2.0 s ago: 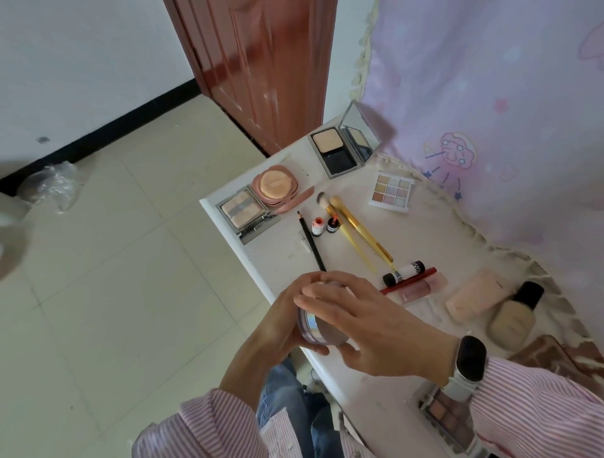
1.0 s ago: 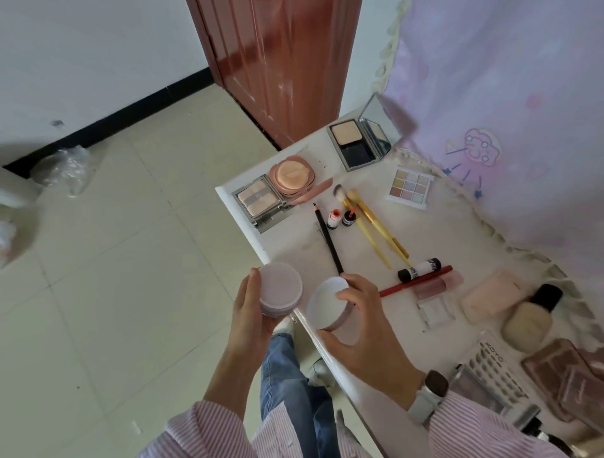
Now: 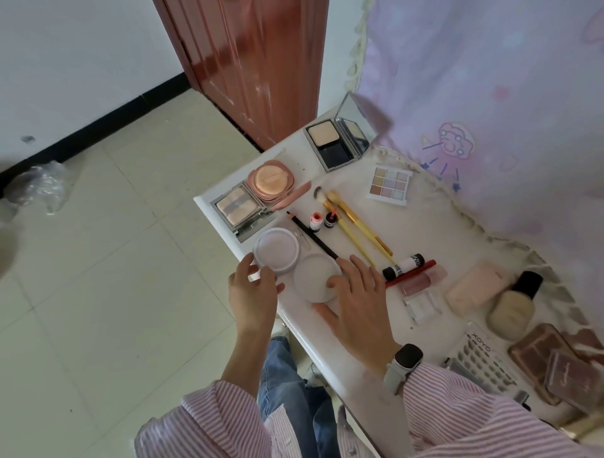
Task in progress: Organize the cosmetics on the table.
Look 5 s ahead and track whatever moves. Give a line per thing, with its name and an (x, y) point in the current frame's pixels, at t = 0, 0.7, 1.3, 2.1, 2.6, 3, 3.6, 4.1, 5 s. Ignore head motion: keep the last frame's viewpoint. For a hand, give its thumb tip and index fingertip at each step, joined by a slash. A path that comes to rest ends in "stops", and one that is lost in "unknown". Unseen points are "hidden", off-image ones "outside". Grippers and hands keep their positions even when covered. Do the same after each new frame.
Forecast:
white lip tint tube: (394, 271) (393, 264) (349, 279) (354, 283) (359, 279) (346, 268) (386, 219) (388, 205) (387, 197)
black lip tint applicator cap: (415, 262) (392, 263) (371, 265) (380, 280) (380, 276) (453, 234) (445, 225) (410, 217) (403, 210)
left hand: (265, 264)/(256, 247) (288, 296)/(267, 268) (347, 293)/(335, 273) (340, 279)/(346, 278) (344, 279)/(352, 276) (329, 271)/(336, 272) (395, 223)/(391, 215) (391, 204)/(385, 196) (385, 233)/(386, 213)
right hand: (315, 304)/(333, 285) (388, 269)/(389, 260) (372, 258)/(357, 267) (375, 255)/(366, 265) (373, 260)/(362, 259) (451, 230)/(441, 215) (441, 224)/(440, 218) (405, 218)/(408, 209) (427, 238)/(416, 231)

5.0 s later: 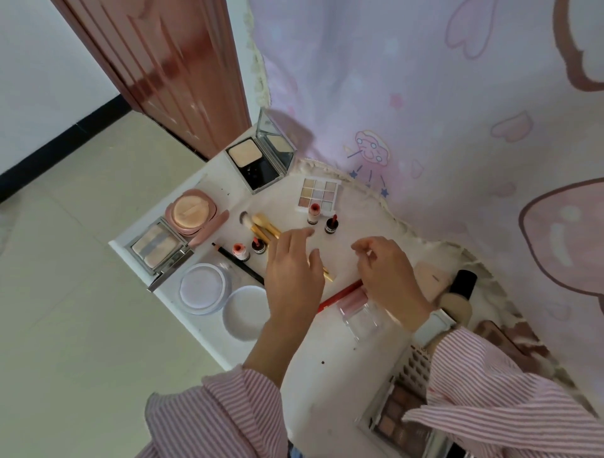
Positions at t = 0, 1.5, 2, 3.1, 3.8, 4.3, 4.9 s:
red eyeliner pen: (337, 297) (314, 317) (295, 312) (310, 247) stops
small red eyeliner cap: (357, 285) (335, 304) (358, 261) (336, 248) stops
pink lip gloss tube: (352, 302) (352, 302) (352, 302) (352, 302) (347, 295) (323, 371) (264, 424)
pink lip gloss applicator cap: (368, 296) (368, 296) (368, 296) hidden hidden (349, 365) (289, 419)
left hand: (314, 253)/(312, 232) (321, 314)/(305, 349) (299, 297)/(309, 290) (307, 276)/(304, 259) (316, 356)/(319, 336) (330, 372)/(324, 345) (267, 377)/(282, 401)
right hand: (361, 250)/(350, 244) (322, 296)/(321, 307) (365, 263)/(364, 260) (333, 250)/(338, 247) (355, 300)/(361, 285) (338, 328)/(336, 341) (298, 367)/(291, 376)

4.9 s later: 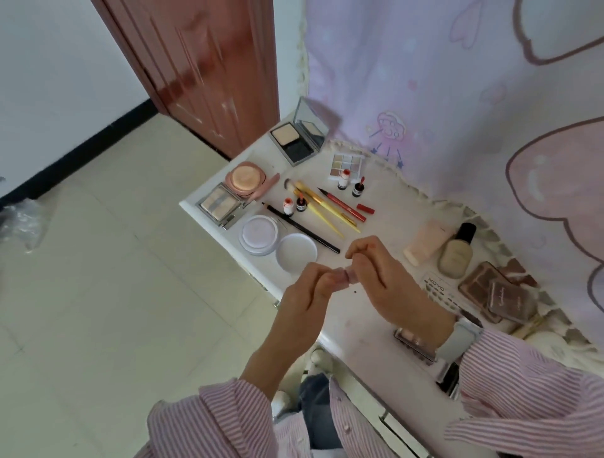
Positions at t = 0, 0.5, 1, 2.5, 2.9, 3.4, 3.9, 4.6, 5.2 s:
pink lip gloss tube: (337, 278) (245, 360) (255, 440) (339, 304) (328, 291) (305, 280) (310, 278) stops
pink lip gloss applicator cap: (353, 274) (297, 325) (304, 376) (361, 285) (365, 264) (361, 254) (326, 269) stops
small square white eyeshadow case: hidden hidden hidden hidden hidden hidden hidden (382, 266) (372, 288)
small clear square lid: hidden hidden hidden hidden hidden hidden hidden (382, 266) (375, 288)
left hand: (329, 267)/(339, 283) (253, 320)/(270, 330) (245, 346)/(278, 381) (344, 302)/(344, 295) (327, 288)/(333, 289) (313, 276)/(312, 275) (316, 280)/(307, 272) (331, 310)/(317, 296) (356, 292)/(360, 285)
right hand: (353, 253)/(349, 259) (307, 270)/(306, 297) (302, 321)/(303, 331) (355, 285)/(344, 273) (365, 266)/(356, 256) (355, 253)/(354, 252) (327, 272)/(324, 263) (378, 281)/(380, 253) (371, 296)/(364, 269)

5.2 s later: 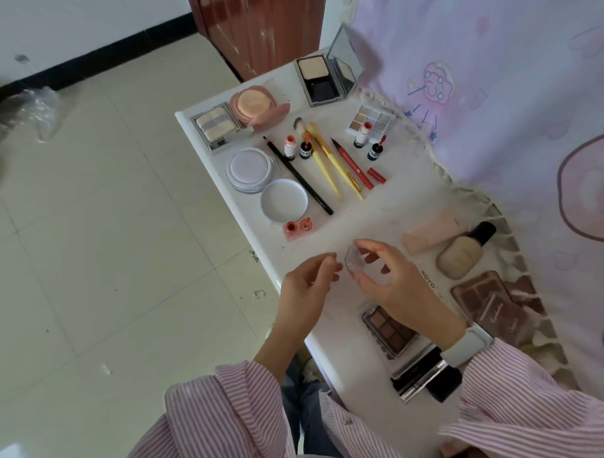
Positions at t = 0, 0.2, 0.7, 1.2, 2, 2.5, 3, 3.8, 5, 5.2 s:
small square white eyeshadow case: (354, 260) (353, 268) (358, 250) (353, 215) stops
small clear square lid: (356, 260) (358, 267) (393, 254) (382, 237) hidden hidden hidden hidden hidden hidden
peach cosmetic bottle: (437, 230) (437, 230) (437, 230) (437, 230) (430, 236) (430, 235) (410, 281) (414, 273) (348, 258) (351, 261)
oval peach bottle cap: (412, 243) (412, 243) hidden hidden (410, 240) (403, 229) (375, 274) (349, 276) (312, 256) (313, 257)
left hand: (334, 258)/(341, 253) (344, 260)/(353, 260) (329, 246)/(329, 234) (339, 285)/(338, 265) (339, 285)/(339, 263) (367, 266)/(364, 233) (379, 271)/(369, 281) (347, 268)/(359, 262) (314, 265)/(305, 258) (316, 268)/(302, 254)
right hand: (350, 268)/(351, 237) (353, 275)/(351, 243) (390, 239)/(383, 237) (376, 230)/(381, 213) (423, 245)/(414, 219) (414, 248)/(405, 204) (386, 284)/(377, 258) (400, 290)/(384, 246) (350, 246)/(349, 232) (355, 261)/(350, 244)

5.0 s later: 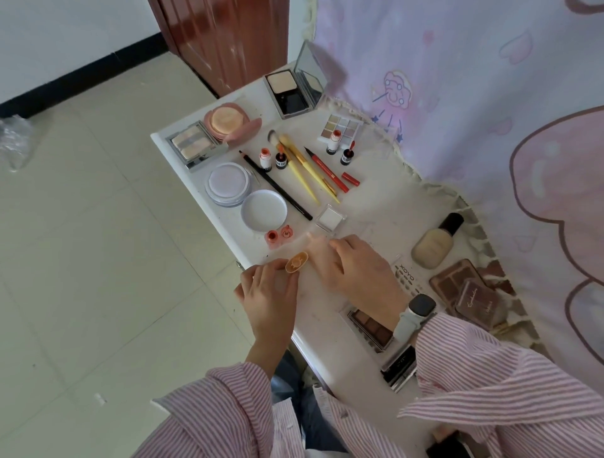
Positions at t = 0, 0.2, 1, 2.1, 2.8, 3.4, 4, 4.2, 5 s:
peach cosmetic bottle: (325, 260) (326, 263) (336, 269) stops
foundation bottle with black cap: (436, 243) (436, 243) (437, 231) (374, 241) (377, 217) (379, 205) (385, 175) (388, 177) (396, 167)
left hand: (299, 269)/(290, 264) (300, 272)/(286, 261) (312, 273)/(303, 255) (375, 260)/(369, 237) (373, 233)/(364, 206) (383, 222)/(371, 196) (386, 194)/(381, 163) (391, 192)/(387, 170) (306, 269)/(301, 246)
right hand: (330, 248)/(329, 235) (336, 262)/(330, 247) (416, 243)/(417, 223) (383, 213)/(391, 216) (401, 200)/(389, 181) (425, 176)/(415, 149) (400, 205)/(398, 179) (381, 200)/(384, 181) (382, 174)/(389, 172)

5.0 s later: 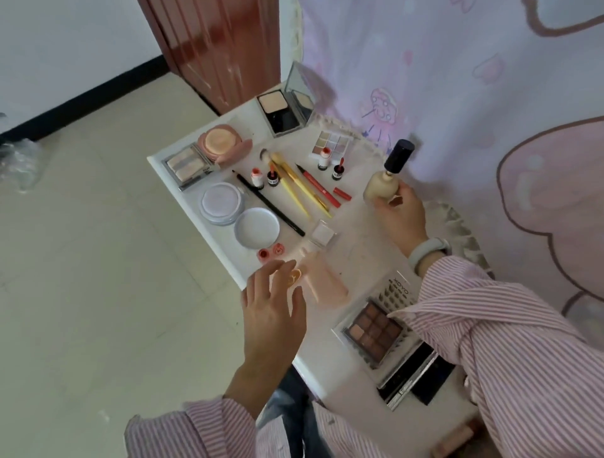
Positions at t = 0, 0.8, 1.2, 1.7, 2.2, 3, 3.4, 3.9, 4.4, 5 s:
brown nine-shade eyeshadow palette: (374, 331) (374, 331) (369, 329) (348, 353) (339, 350) (338, 356) (342, 351) (381, 276) (385, 244) (385, 244)
clear eyeshadow palette lid: (374, 331) (374, 331) (369, 330) (351, 357) (343, 353) (345, 360) (363, 349) (434, 291) (433, 254) (421, 246)
left hand: (297, 287)/(292, 264) (295, 306)/(255, 278) (293, 304)/(254, 273) (319, 334)/(345, 339) (321, 329)/(332, 305) (305, 319)/(329, 325) (323, 316)/(355, 327) (359, 274)/(375, 279) (322, 300)/(316, 282) (319, 326)/(304, 304)
right hand: (371, 189)/(378, 187) (381, 259)/(381, 245) (355, 343)/(371, 293) (347, 386)/(352, 306) (339, 377)/(326, 329) (346, 371)/(324, 345) (368, 346)/(355, 327) (443, 267)/(433, 276) (433, 242)/(421, 254) (420, 297)/(417, 285)

